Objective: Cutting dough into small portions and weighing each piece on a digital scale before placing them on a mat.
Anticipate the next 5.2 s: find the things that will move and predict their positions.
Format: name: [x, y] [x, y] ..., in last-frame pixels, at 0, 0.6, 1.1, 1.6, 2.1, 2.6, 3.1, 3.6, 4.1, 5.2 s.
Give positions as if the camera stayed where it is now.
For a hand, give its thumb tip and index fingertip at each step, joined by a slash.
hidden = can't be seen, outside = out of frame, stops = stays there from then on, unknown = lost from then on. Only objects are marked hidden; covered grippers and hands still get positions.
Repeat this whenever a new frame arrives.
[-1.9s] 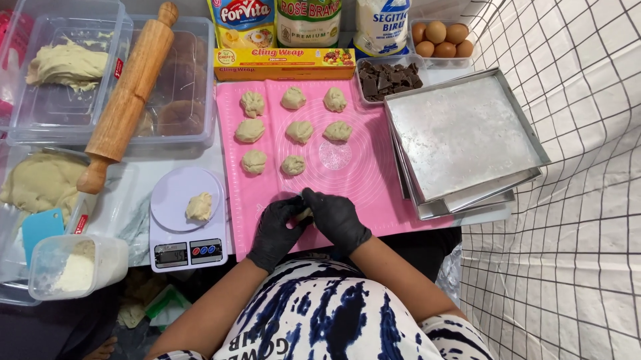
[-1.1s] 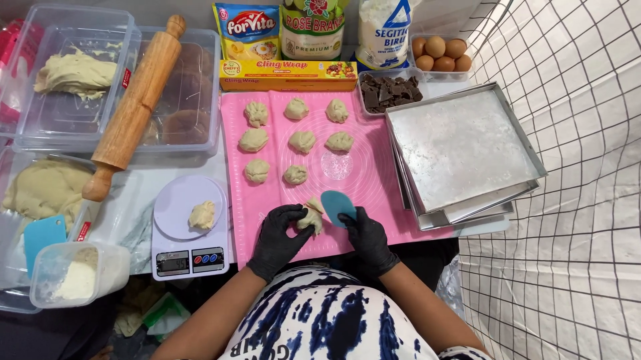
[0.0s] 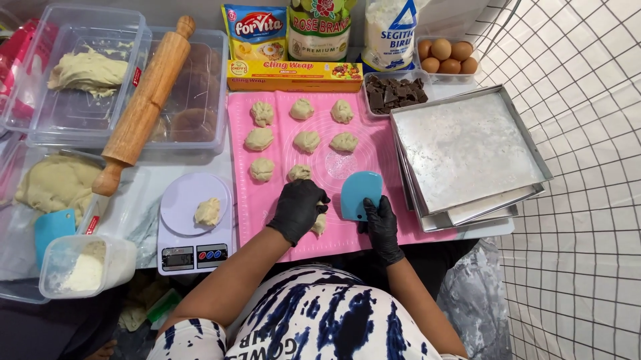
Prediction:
blue plastic dough scraper: [361, 195] [361, 197] [361, 197] [361, 197] [361, 196] [362, 197] [346, 210] [328, 208] hidden [362, 198]
left hand: [328, 212]/[325, 204] [212, 200]/[210, 190] [214, 210]/[208, 194] [207, 202]/[198, 169] [184, 196]/[173, 171] [202, 203]/[197, 179] [318, 234]/[319, 202] [320, 228]/[320, 210] [320, 226]/[319, 210] [321, 229]/[314, 207]
right hand: [363, 201]/[375, 197] [366, 201]/[370, 201] [367, 202]/[369, 204] [367, 201]/[371, 202] [365, 201]/[372, 212] [366, 201]/[369, 201] [349, 214]/[360, 210] [331, 222]/[339, 211] [309, 206]/[324, 207] [369, 194]/[375, 194]

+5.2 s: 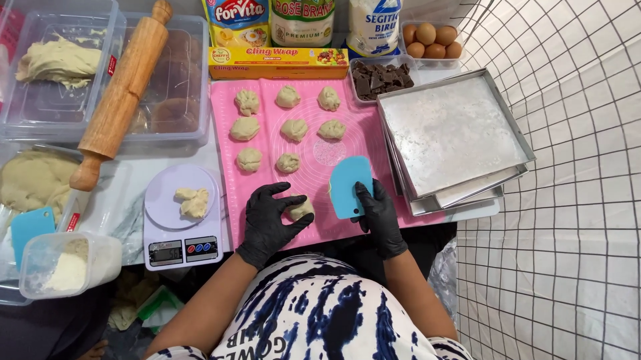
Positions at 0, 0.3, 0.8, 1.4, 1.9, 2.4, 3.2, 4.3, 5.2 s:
blue plastic dough scraper: [351, 186] [334, 194] [338, 192] [344, 189] [348, 188] [345, 192] [329, 201] hidden [327, 198]
left hand: [310, 219]/[302, 196] [308, 209]/[307, 195] [250, 194]/[245, 185] [167, 189]/[173, 169] [157, 185]/[159, 162] [186, 194]/[182, 170] [315, 214]/[310, 199] [301, 213]/[295, 205] [306, 212]/[295, 196]
right hand: [358, 181]/[363, 182] [337, 187]/[342, 182] [346, 192]/[342, 190] [370, 195]/[354, 182] [372, 198]/[356, 184] [349, 192]/[352, 186] [332, 204]/[341, 194] [301, 191]/[305, 172] [327, 203]/[341, 197]

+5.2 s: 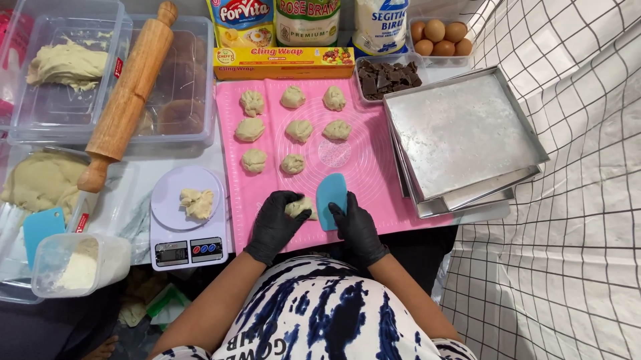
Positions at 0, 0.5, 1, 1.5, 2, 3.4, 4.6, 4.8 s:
blue plastic dough scraper: [332, 200] [362, 196] [334, 209] [352, 197] [358, 193] [315, 193] [197, 178] [190, 182]
left hand: [310, 215]/[299, 198] [304, 211]/[291, 178] [322, 221]/[318, 216] [190, 199]/[195, 177] [147, 183]/[158, 154] [196, 202]/[194, 183] [201, 202]/[186, 186] [209, 207]/[198, 193]
right hand: [331, 206]/[346, 199] [369, 190]/[361, 187] [334, 202]/[343, 197] [354, 190]/[370, 191] [360, 188]/[378, 190] [324, 193]/[325, 192] [208, 190]/[207, 170] [209, 192]/[205, 175]

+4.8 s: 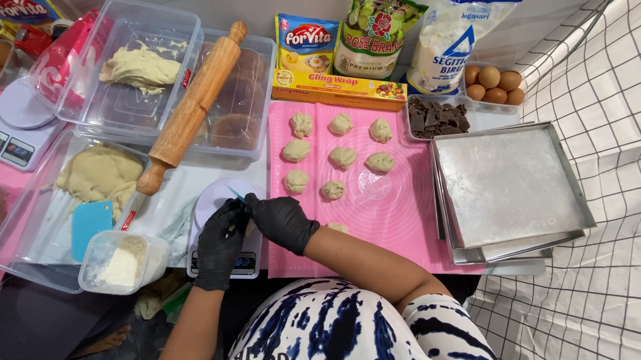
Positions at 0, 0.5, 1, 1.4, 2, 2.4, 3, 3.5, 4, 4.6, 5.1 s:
blue plastic dough scraper: [237, 196] [234, 207] [279, 178] [358, 200] [248, 199] [228, 192] [209, 198] [256, 176] [345, 195] [388, 218] [391, 217]
left hand: [248, 220]/[239, 205] [248, 221]/[239, 206] [254, 219]/[238, 198] [241, 204]/[235, 187] [246, 220]/[232, 202] [246, 220]/[234, 205] [249, 219]/[237, 208] [253, 220]/[232, 201] [234, 203]/[223, 183] [289, 225]/[292, 195] [306, 217]/[315, 204]
right hand: [253, 208]/[253, 191] [255, 224]/[245, 213] [286, 189]/[295, 177] [368, 204]/[367, 205] [263, 204]/[260, 188] [245, 201]/[241, 188] [233, 212]/[225, 197] [266, 187]/[272, 175] [357, 196]/[361, 194] [399, 220]/[406, 215] [401, 217]/[406, 216]

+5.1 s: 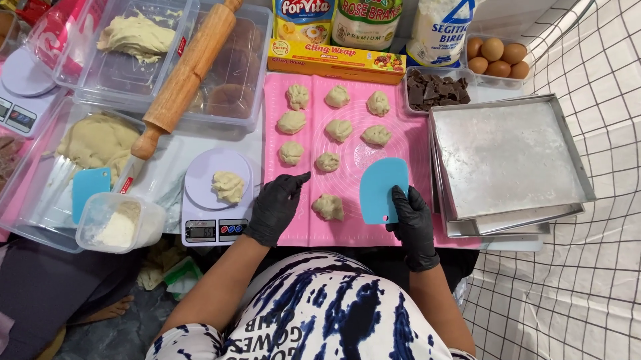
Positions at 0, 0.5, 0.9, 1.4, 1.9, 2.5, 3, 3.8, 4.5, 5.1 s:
blue plastic dough scraper: [384, 190] [379, 192] [368, 191] [318, 176] [241, 167] [233, 167] [237, 160] [243, 150] [324, 183] [355, 190]
pale lump of dough: [227, 187] [227, 187] [227, 187] [227, 187] [223, 188] [225, 187] [223, 188] [219, 188] [218, 166] [218, 166]
left hand: [299, 189]/[308, 176] [323, 210]/[332, 199] [331, 222]/[333, 194] [250, 195]/[232, 155] [232, 201]/[217, 168] [233, 192]/[228, 172] [235, 195]/[231, 180] [234, 198]/[225, 177] [200, 181]/[184, 146] [241, 194]/[220, 158]
right hand: [393, 189]/[399, 189] [389, 191]/[396, 191] [379, 190]/[385, 188] [325, 173]/[331, 170] [246, 172]/[252, 154] [239, 174]/[240, 154] [228, 185]/[225, 165] [249, 155]/[254, 139] [331, 181]/[337, 188] [363, 188]/[368, 186]

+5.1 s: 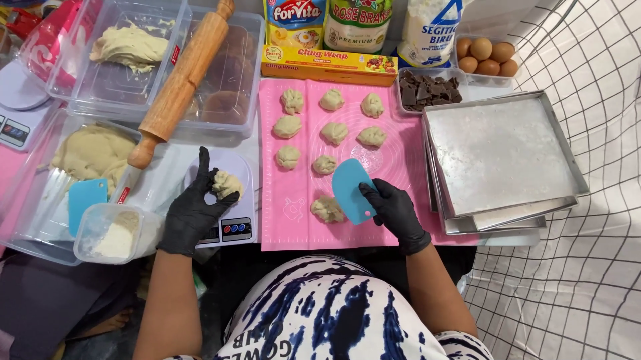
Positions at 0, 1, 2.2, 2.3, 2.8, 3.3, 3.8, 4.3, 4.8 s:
blue plastic dough scraper: [354, 190] [366, 183] [367, 186] [367, 187] [368, 188] [366, 190] [341, 168] [207, 149] [202, 156]
pale lump of dough: [227, 185] [227, 185] [227, 185] [227, 185] [227, 185] [227, 185] [227, 185] [196, 167] [196, 160]
left hand: [240, 199]/[218, 164] [211, 174]/[201, 159] [216, 194]/[170, 160] [210, 195]/[166, 165] [216, 191]/[154, 168] [269, 209]/[200, 176] [241, 193]/[194, 164] [227, 177]/[215, 165] [229, 177]/[219, 165]
right hand: [362, 188]/[366, 185] [376, 181]/[383, 181] [378, 182]/[387, 183] [376, 184]/[385, 182] [379, 184]/[389, 183] [376, 188]/[388, 185] [348, 176]/[355, 174] [235, 141]/[228, 138] [225, 156]/[217, 149]

